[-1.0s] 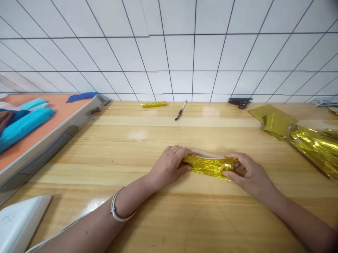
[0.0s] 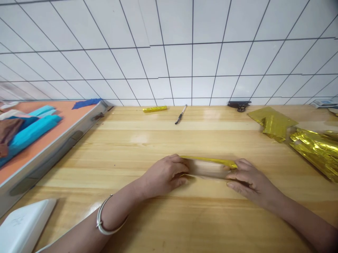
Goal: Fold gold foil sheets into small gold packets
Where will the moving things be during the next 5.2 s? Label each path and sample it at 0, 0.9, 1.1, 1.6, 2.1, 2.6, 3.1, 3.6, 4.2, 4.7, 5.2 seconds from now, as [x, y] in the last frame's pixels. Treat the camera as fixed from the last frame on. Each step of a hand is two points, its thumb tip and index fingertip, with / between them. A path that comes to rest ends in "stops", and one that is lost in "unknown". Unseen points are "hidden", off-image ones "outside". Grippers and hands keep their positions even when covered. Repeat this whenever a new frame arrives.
left hand: [187, 179]/[190, 176] [186, 167]/[182, 171] [186, 168]/[183, 171] [196, 197]/[202, 180] [202, 200]/[204, 178] [206, 202]/[205, 178] [206, 203]/[209, 180] [209, 204]/[210, 182] [224, 215]/[220, 181] [226, 219]/[220, 179] [225, 218]/[219, 178]
right hand: [230, 184]/[229, 185] [225, 172]/[232, 179] [224, 172]/[230, 176] [225, 173]/[230, 177] [224, 172]/[231, 178] [227, 173]/[233, 179] [236, 175]/[239, 177] [226, 160]/[236, 172] [225, 159]/[235, 167] [225, 159]/[231, 166] [224, 159]/[234, 167]

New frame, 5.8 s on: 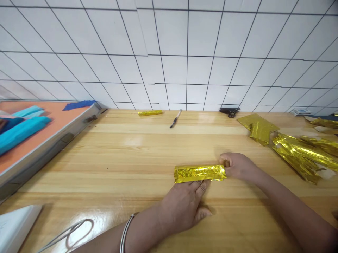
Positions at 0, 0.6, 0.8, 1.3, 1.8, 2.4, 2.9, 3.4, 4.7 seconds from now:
left hand: [213, 213]/[210, 179] [212, 212]/[212, 180] [211, 211]/[210, 180] [205, 213]/[206, 180] [198, 207]/[199, 179] [181, 204]/[183, 184] [175, 184]/[179, 178] [184, 174]/[188, 161] [190, 170]/[192, 169]
right hand: [221, 171]/[225, 170] [222, 168]/[225, 177] [216, 193]/[211, 179] [213, 196]/[209, 179] [209, 198]/[205, 179] [223, 197]/[216, 181] [229, 194]/[219, 183] [215, 167]/[217, 170] [208, 169]/[212, 166]

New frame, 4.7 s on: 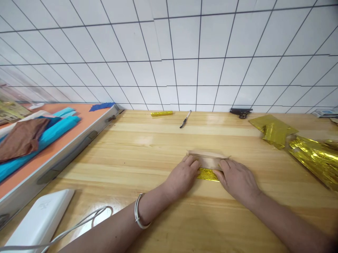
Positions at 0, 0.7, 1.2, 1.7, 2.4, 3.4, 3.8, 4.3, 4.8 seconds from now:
gold foil sheet with pale backing: [208, 168] [208, 166] [203, 167] [204, 168] [209, 169] [207, 170] [205, 168] [202, 175] [205, 175]
left hand: [199, 169]/[201, 169] [202, 185]/[209, 173] [204, 190]/[208, 175] [203, 190]/[208, 174] [204, 179]/[202, 178] [208, 184]/[209, 162] [201, 194]/[202, 166] [197, 225]/[201, 185] [208, 235]/[205, 194]
right hand: [218, 169]/[222, 167] [216, 155]/[213, 151] [216, 167]/[208, 164] [214, 170]/[206, 163] [227, 188]/[220, 168] [203, 189]/[206, 163] [213, 190]/[210, 163] [219, 188]/[208, 163] [211, 190]/[207, 168]

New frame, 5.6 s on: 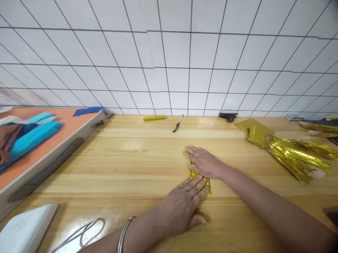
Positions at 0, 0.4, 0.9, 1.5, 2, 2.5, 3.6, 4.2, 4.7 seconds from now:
gold foil sheet with pale backing: [199, 174] [199, 167] [199, 166] [199, 167] [199, 161] hidden [200, 165] stops
left hand: [209, 222]/[211, 189] [213, 220]/[212, 184] [212, 198]/[214, 178] [217, 211]/[215, 179] [218, 215]/[216, 180] unknown
right hand: [190, 167]/[184, 153] [186, 156]/[180, 145] [186, 156]/[181, 145] [186, 156]/[181, 145] [182, 147]/[179, 139] [189, 130]/[188, 132] [199, 176]/[191, 154] [205, 169]/[197, 153] [206, 179]/[197, 152]

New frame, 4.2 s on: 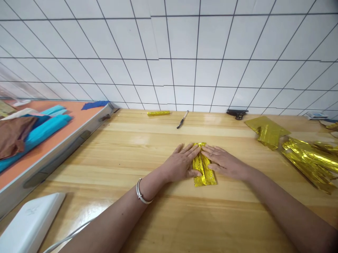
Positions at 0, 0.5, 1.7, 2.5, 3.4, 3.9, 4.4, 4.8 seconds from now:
left hand: [203, 176]/[202, 148] [200, 183]/[202, 149] [199, 182]/[202, 149] [200, 186]/[205, 153] unknown
right hand: [209, 168]/[201, 151] [209, 179]/[201, 149] unknown

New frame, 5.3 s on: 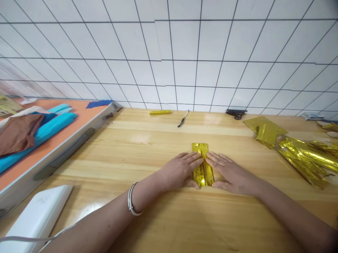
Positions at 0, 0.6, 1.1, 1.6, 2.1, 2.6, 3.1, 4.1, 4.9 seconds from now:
left hand: [201, 190]/[205, 160] [197, 194]/[202, 164] [193, 184]/[202, 173] [197, 187]/[196, 184] [196, 183]/[199, 182] [199, 181]/[201, 181] [199, 178]/[199, 178] [194, 176]/[195, 177] [194, 177]/[195, 179]
right hand: [215, 186]/[207, 159] [218, 194]/[207, 161] [219, 180]/[208, 176] [217, 183]/[212, 180] [217, 182]/[211, 178] [214, 181]/[208, 180] [211, 179]/[208, 179] [212, 177]/[211, 180] [211, 180]/[209, 179]

